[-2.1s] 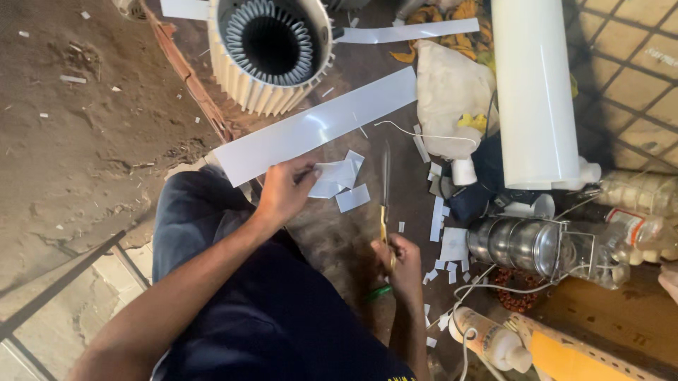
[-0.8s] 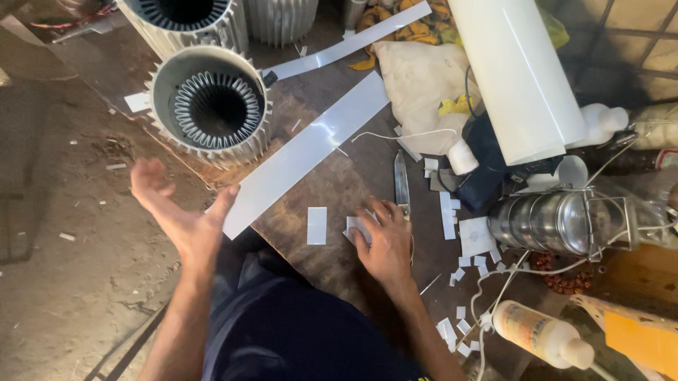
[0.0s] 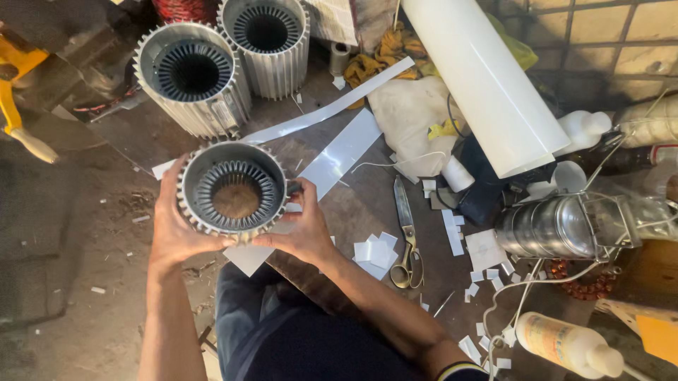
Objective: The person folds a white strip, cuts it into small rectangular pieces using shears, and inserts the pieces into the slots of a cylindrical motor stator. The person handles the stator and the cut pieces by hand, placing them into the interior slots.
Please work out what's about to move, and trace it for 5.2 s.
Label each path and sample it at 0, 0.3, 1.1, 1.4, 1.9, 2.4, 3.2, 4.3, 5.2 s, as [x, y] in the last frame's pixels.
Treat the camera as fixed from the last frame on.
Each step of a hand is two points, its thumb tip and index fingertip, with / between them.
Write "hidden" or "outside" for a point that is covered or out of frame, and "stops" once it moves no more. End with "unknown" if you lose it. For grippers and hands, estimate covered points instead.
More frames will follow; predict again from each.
finned cylindrical motor stator: [233, 193] [242, 193] [287, 205] [286, 207] [286, 203] [281, 198] [274, 197] [267, 191] [261, 190]
small white rectangular piece: [376, 253] [376, 253] [376, 253] [376, 253] [364, 250] [358, 229] [318, 226] hidden hidden
left hand: [231, 238]/[191, 154] [232, 180]/[241, 140] [334, 202]/[334, 180] [326, 198]/[330, 175] [304, 183]/[315, 158] [299, 172]/[309, 152] [296, 173]/[304, 152] [297, 171]/[302, 153] [294, 174]/[302, 157]
right hand: [258, 242]/[291, 181] [261, 278]/[280, 223] [370, 267]/[370, 256] [365, 268]/[364, 248] [361, 259]/[360, 249] [361, 225]/[361, 212] [317, 231]/[321, 214] [305, 204]/[304, 206] [292, 211]/[294, 205]

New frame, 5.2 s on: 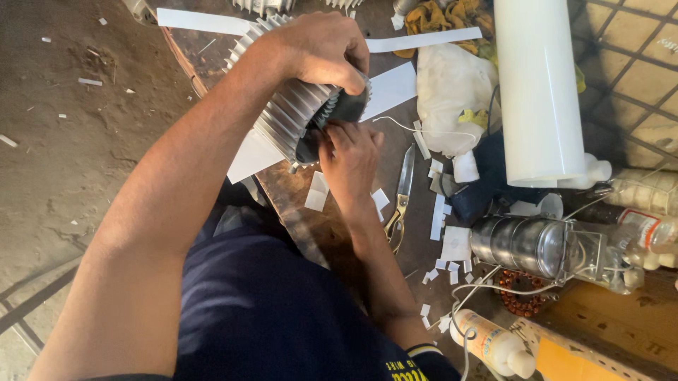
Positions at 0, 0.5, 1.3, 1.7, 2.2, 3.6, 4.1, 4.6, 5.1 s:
finned cylindrical motor stator: [303, 95] [304, 97] [309, 107] [314, 104] [312, 107] [311, 105] [309, 102] [307, 104] [304, 105]
small white rectangular piece: hidden hidden hidden [381, 201] [392, 202] [339, 141] [323, 138] [319, 136] [316, 136]
left hand: [347, 91]/[357, 76] [348, 92]/[356, 75] [348, 95]/[357, 79] [357, 83]/[370, 67] [344, 89]/[359, 68] [334, 95]/[354, 67] stops
right hand: [321, 134]/[325, 128] [321, 139]/[325, 131] [346, 145]/[357, 133] [382, 210]/[395, 193] [377, 199]/[380, 192] [327, 151]/[334, 136] [323, 148]/[328, 147] [330, 145]/[329, 146] [316, 133]/[323, 144]

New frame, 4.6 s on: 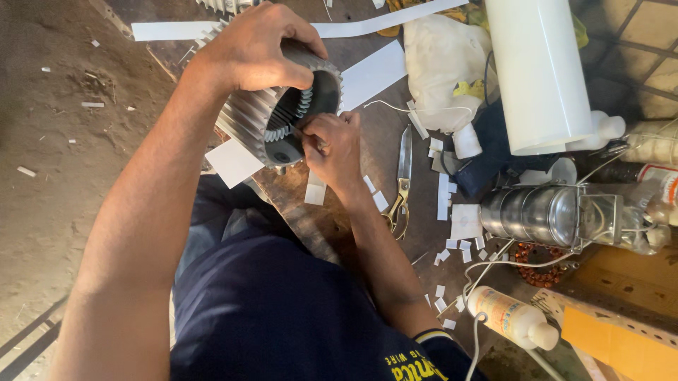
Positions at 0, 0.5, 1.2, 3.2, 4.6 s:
small white rectangular piece: [369, 184] [369, 184] [369, 184] [354, 195] hidden
right hand: [309, 138]/[307, 139] [292, 127]/[300, 138] [292, 141]/[294, 141] [357, 204]/[355, 184] [331, 156]/[329, 155]

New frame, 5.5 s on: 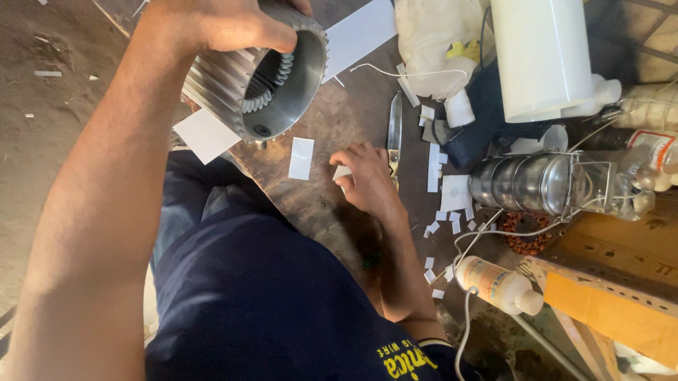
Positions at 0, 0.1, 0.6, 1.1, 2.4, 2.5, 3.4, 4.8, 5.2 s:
small white rectangular piece: [342, 173] [346, 169] [318, 126] [292, 116] hidden hidden hidden hidden hidden
small white rectangular piece: [343, 204] [343, 204] [343, 204] [343, 204] [343, 204] hidden hidden [352, 196] [313, 137]
left hand: [286, 46]/[302, 10] [288, 46]/[302, 11] [286, 53]/[299, 16] [282, 54]/[298, 13] [283, 59]/[293, 23] [285, 59]/[293, 19] unknown
right hand: [340, 183]/[334, 164] [341, 171]/[338, 154] [300, 139]/[310, 120] [285, 123]/[288, 112] [270, 100]/[277, 107] [274, 112]/[280, 107] [274, 109]/[273, 103] [343, 201]/[351, 179] [299, 144]/[307, 128]

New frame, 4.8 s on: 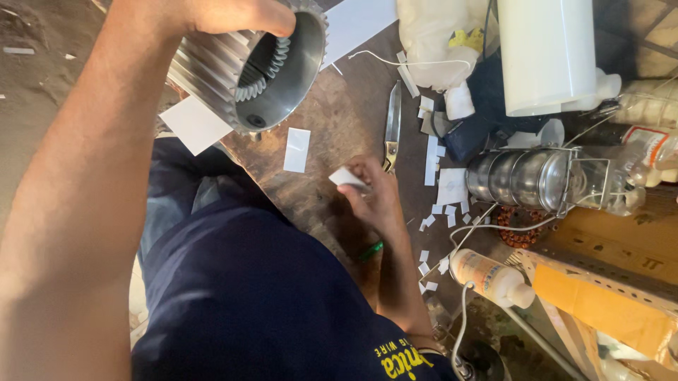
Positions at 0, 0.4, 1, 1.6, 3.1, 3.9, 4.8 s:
small white rectangular piece: [349, 180] [310, 112] [260, 85] hidden hidden hidden hidden
right hand: [337, 185]/[346, 163] [295, 122]/[303, 105] [276, 101]/[283, 99] [287, 89]/[284, 88] [281, 95]/[277, 83] [272, 82]/[273, 60] [274, 94]/[273, 68]

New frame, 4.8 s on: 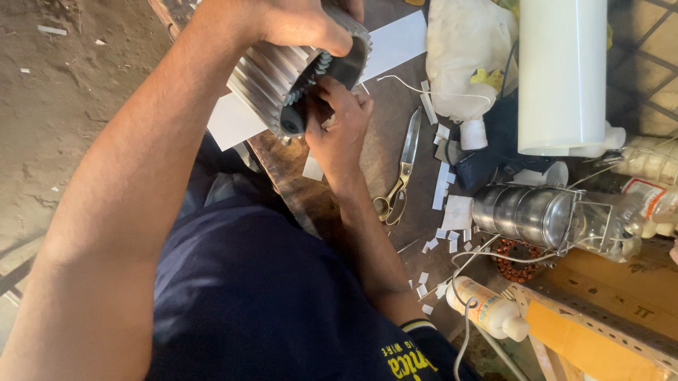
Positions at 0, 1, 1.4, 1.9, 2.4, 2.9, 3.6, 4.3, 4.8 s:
finned cylindrical motor stator: [297, 66] [299, 67] [290, 60] [305, 76] [283, 85] [280, 91] [282, 95] [277, 97] [282, 114]
left hand: [333, 55]/[348, 15] [338, 56]/[353, 17] [348, 84]/[359, 44] [378, 108]/[386, 63] [230, 20]/[258, 43] [237, 24]/[252, 49] [242, 27]/[262, 59] [236, 35]/[255, 69] [236, 51]/[258, 76]
right hand: [313, 106]/[318, 83] [302, 124]/[337, 83] [311, 132]/[347, 95] [343, 135]/[344, 102] [346, 121]/[324, 95] [332, 129]/[303, 111] [333, 128]/[307, 112] [334, 135]/[314, 117] [357, 150]/[322, 120]

